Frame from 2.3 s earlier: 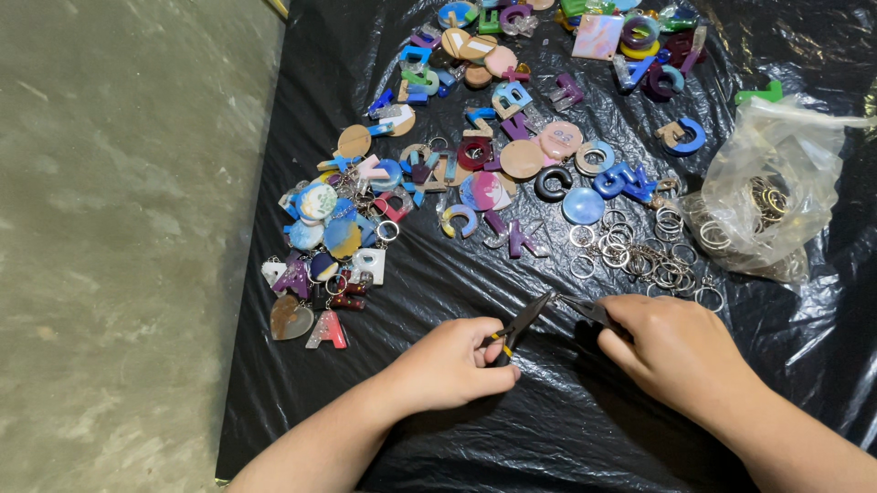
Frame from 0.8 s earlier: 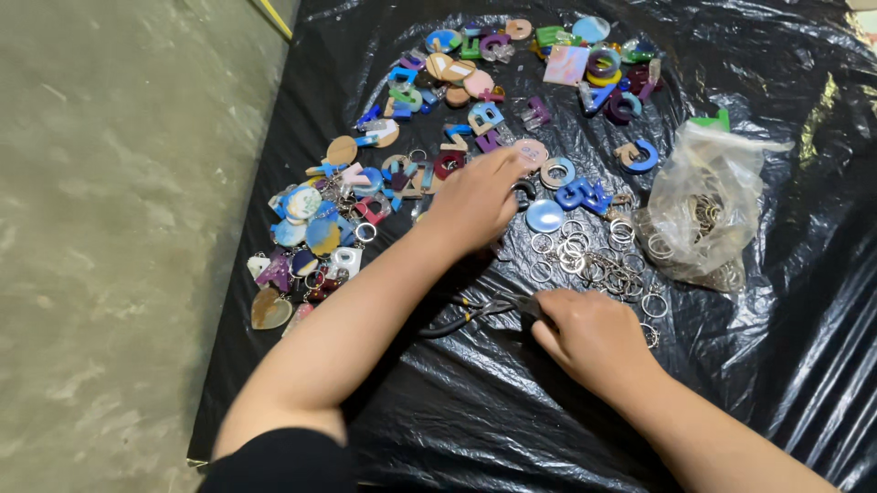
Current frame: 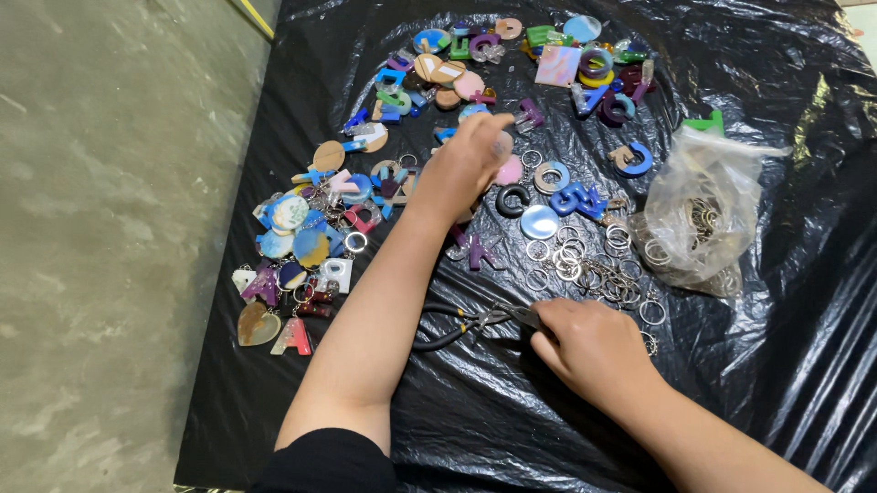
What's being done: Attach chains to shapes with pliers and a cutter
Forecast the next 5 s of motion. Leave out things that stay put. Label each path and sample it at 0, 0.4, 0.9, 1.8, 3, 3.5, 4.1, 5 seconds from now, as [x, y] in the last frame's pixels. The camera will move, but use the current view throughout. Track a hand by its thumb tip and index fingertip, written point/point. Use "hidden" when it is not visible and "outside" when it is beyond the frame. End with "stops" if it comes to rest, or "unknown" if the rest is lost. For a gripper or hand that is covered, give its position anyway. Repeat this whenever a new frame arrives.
dark needle-nose pliers: [529, 318] [536, 318] [536, 312] [542, 312] [547, 306] [544, 307] [544, 307] [539, 317]
wooden disc with white stripe: [499, 144] hidden hidden [448, 138] hidden [422, 181] stops
maroon letter O keychain: [439, 165] [439, 165] [439, 165] [439, 165] [439, 165] [428, 141] [408, 134] [393, 141]
left hand: [497, 165]/[510, 122] [496, 153]/[493, 149] [490, 164]/[485, 166] [433, 124]/[441, 132] [425, 160]/[440, 141] [426, 136]/[437, 129] [393, 150]/[411, 142] [559, 98]/[603, 92]
right hand: [541, 333]/[551, 331] [544, 332]/[546, 323] [549, 328]/[544, 316] [551, 329]/[546, 313] [553, 324]/[559, 326] [553, 324]/[560, 324] [553, 322]/[556, 324] [545, 331]/[547, 325]

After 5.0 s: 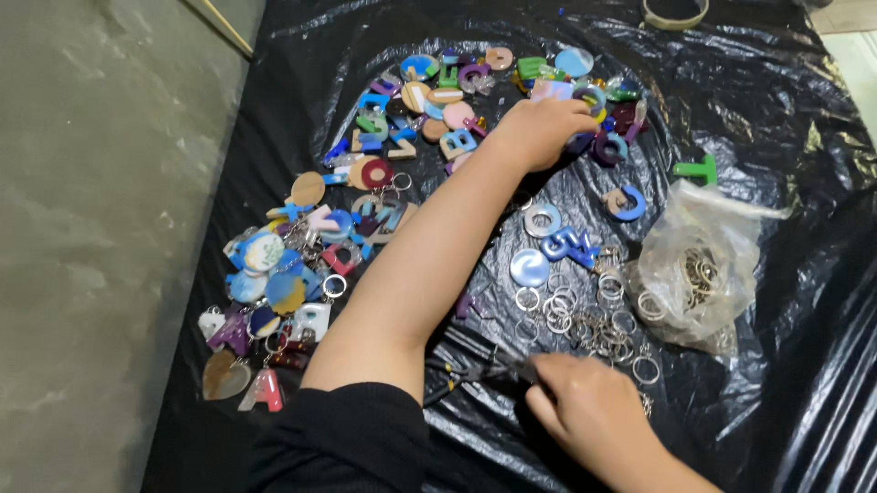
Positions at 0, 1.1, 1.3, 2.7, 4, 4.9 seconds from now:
dark red resin letter M: hidden [571, 145] [571, 145] [571, 145] [571, 145] [556, 162]
purple and grey letter O: [589, 101] [501, 215] [466, 276] hidden [454, 247] [454, 247]
iridescent pink square tile: [552, 93] [530, 137] stops
left hand: [547, 137]/[593, 133] [502, 207]/[497, 201] [478, 251]/[480, 249] [541, 151]/[543, 121] [545, 144]/[540, 121] [555, 169]/[545, 149]

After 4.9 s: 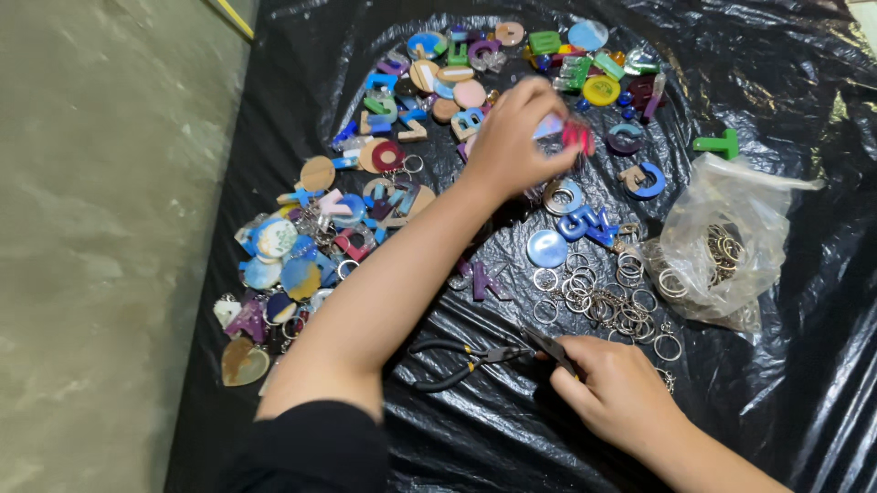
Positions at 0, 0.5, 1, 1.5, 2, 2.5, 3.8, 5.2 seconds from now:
dark needle-nose pliers: [555, 351] [559, 351] [559, 353] [535, 392] [529, 420] [538, 435] [535, 425] [531, 414]
dark red resin letter M: [577, 137] [480, 309] [480, 361] [478, 360] [473, 384] [475, 420] [472, 408] [506, 449]
metal key ring with chain: hidden hidden [532, 330] hidden hidden hidden [502, 403] [509, 456]
left hand: [577, 145]/[566, 123] [489, 312]/[470, 298] [469, 374]/[468, 330] [463, 363]/[461, 336] [463, 410]/[458, 409] [444, 462]/[454, 455] [441, 452]/[458, 437] [485, 445]/[482, 418]
right hand: [559, 369]/[562, 377] [561, 377]/[537, 370] [563, 377]/[535, 377] [544, 416]/[518, 422] [537, 443]/[510, 451] [544, 453]/[513, 456] [541, 445]/[515, 448] [539, 440]/[538, 465]

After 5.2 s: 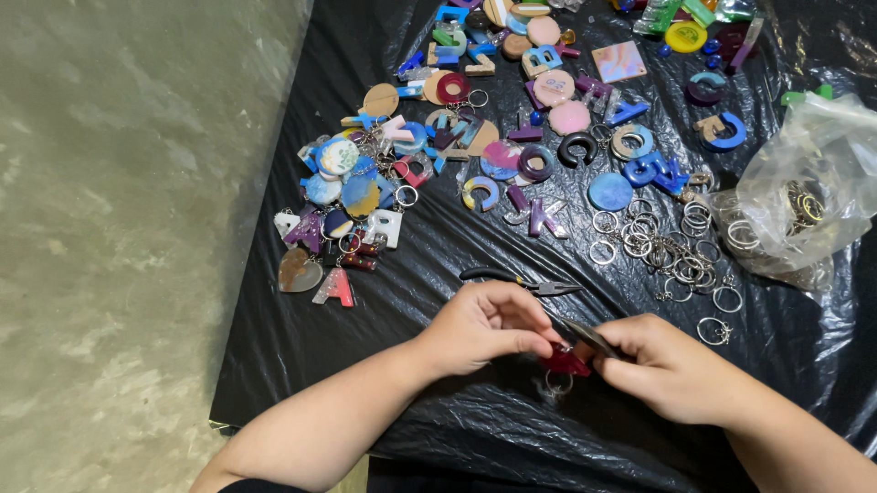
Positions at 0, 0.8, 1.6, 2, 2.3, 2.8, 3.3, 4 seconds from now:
dark needle-nose pliers: [589, 337] [564, 400] [603, 338] [600, 341] [604, 346] [605, 327] [587, 347] [591, 334]
dark red resin letter M: [565, 360] [495, 276] [505, 315] [510, 334] [505, 342] [498, 355] [490, 368] [490, 370]
metal key ring with chain: [558, 379] [558, 380] [567, 337] [563, 342] [573, 351] [565, 350] [548, 332] [547, 330]
left hand: [546, 353]/[545, 328] [484, 255]/[482, 240] [556, 347]/[578, 321] [548, 343]/[566, 328] [559, 359]/[569, 357] [560, 354]/[567, 358] [545, 326]/[550, 331] [546, 328]/[550, 332]
right hand: [595, 360]/[591, 384] [584, 407]/[578, 396] [597, 354]/[588, 344] [599, 357]/[585, 348] [591, 360]/[581, 354] [589, 343]/[580, 325] [558, 362]/[556, 340] [563, 344]/[568, 331]

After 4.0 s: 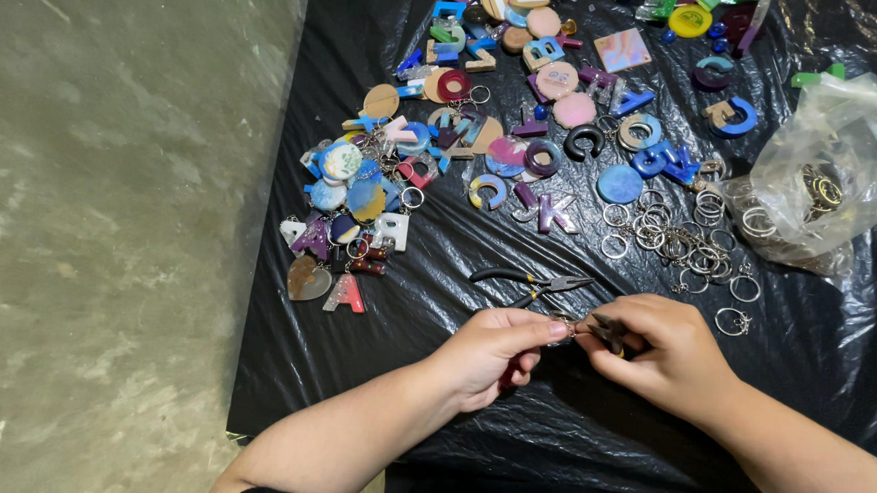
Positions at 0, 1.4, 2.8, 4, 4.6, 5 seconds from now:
dark red resin letter M: [508, 374] [515, 341] [522, 345] [542, 344] [542, 339] [547, 337]
left hand: [563, 329]/[567, 332] [559, 343]/[559, 340] [533, 316]/[540, 307] [546, 332]/[527, 322] [545, 330]/[524, 313] [544, 328]/[526, 325]
right hand: [581, 345]/[587, 331] [583, 352]/[571, 342] [598, 353]/[577, 340] [608, 357]/[606, 371] [603, 360]/[595, 374] [608, 374]/[592, 396]

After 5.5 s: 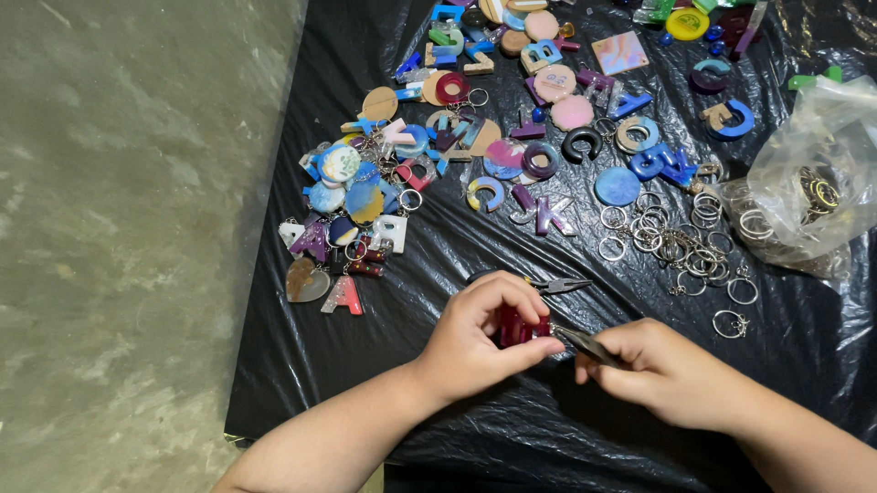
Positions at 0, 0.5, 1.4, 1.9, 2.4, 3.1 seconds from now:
dark needle-nose pliers: [592, 348] [587, 366] [592, 367] [582, 367] [582, 351] [573, 357]
dark red resin letter M: [521, 327] hidden hidden hidden hidden [504, 337]
metal key ring with chain: [552, 329] [547, 345] [552, 351] [549, 349] [541, 339] [532, 343]
left hand: [559, 345]/[533, 324] [554, 358]/[539, 353] [556, 365]/[541, 361] [550, 367]/[537, 365] [540, 343]/[513, 354] [530, 355]/[506, 349]
right hand: [596, 371]/[582, 391] [583, 382]/[570, 393] [591, 383]/[584, 385] [577, 382]/[567, 367] [593, 365]/[600, 350] [584, 372]/[594, 361]

